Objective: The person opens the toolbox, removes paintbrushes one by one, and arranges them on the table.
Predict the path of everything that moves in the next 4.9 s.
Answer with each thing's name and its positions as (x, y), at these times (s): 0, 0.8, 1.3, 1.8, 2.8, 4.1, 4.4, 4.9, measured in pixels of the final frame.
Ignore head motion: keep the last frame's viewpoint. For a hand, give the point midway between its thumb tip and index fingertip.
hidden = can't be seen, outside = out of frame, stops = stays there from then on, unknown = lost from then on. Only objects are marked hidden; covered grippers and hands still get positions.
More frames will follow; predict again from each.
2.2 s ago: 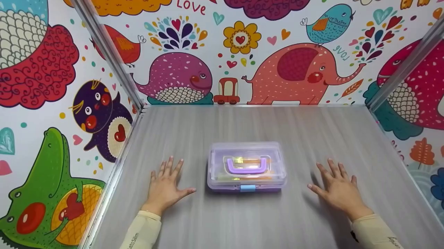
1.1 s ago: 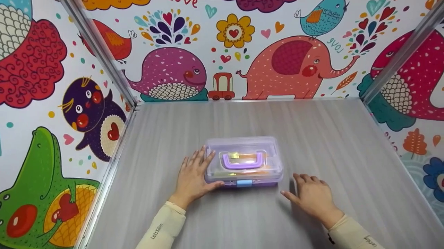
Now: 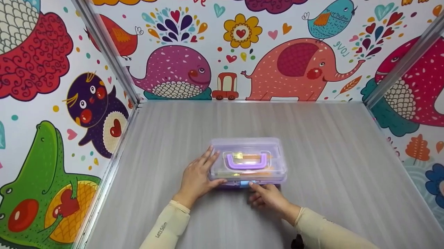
right hand: (249, 190) (249, 189) (248, 189) (249, 190) (248, 197) (273, 171) stops

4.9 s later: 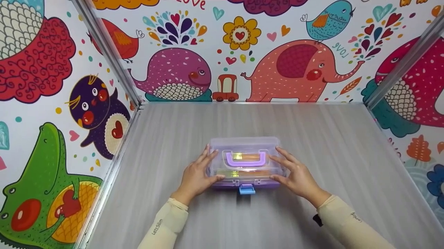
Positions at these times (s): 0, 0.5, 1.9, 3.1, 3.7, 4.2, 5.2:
purple toolbox with clear lid: (246, 163) (246, 162) (245, 162) (245, 160) (245, 157) (246, 155) (245, 152)
left hand: (221, 166) (220, 160) (212, 176) stops
right hand: (271, 170) (272, 169) (274, 165) (275, 148) (275, 134) (276, 129) (280, 119)

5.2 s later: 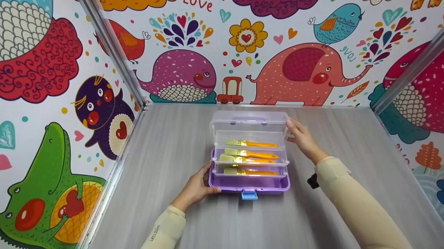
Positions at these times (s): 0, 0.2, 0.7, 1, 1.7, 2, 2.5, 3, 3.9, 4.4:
right hand: (286, 123) (287, 122) (288, 122) (287, 126) (283, 128) (283, 129) (282, 132) (279, 136) (279, 140) (279, 141)

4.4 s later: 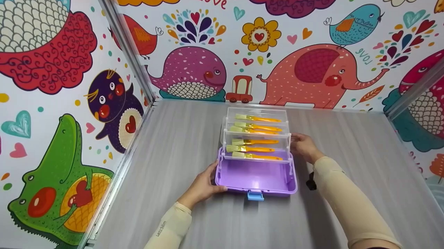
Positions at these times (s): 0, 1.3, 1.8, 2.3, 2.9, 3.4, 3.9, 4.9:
right hand: (287, 142) (296, 118) (272, 113) (264, 117) (261, 121) stops

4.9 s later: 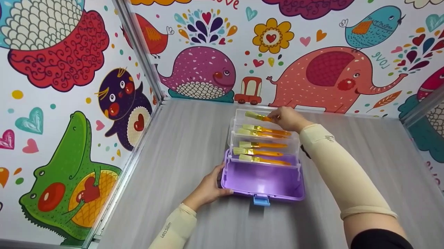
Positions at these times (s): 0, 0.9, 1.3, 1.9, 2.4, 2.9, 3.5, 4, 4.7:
orange-handled paintbrush: (266, 118) (303, 113) (325, 133) (318, 156) (312, 161) (310, 163) stops
right hand: (270, 123) (306, 120) (325, 138) (318, 160) (313, 164) (311, 166) (309, 167) stops

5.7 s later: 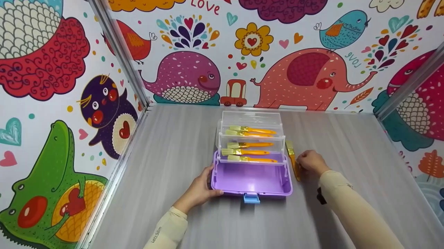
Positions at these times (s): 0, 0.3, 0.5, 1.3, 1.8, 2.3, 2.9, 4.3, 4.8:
orange-handled paintbrush: (253, 130) (253, 130) (253, 130) (253, 130) (253, 130) (252, 130) (252, 129) (254, 122) (267, 115)
right hand: (298, 164) (302, 159) (304, 150) (282, 130) (264, 128) (259, 131) (258, 132) (260, 128) (274, 123)

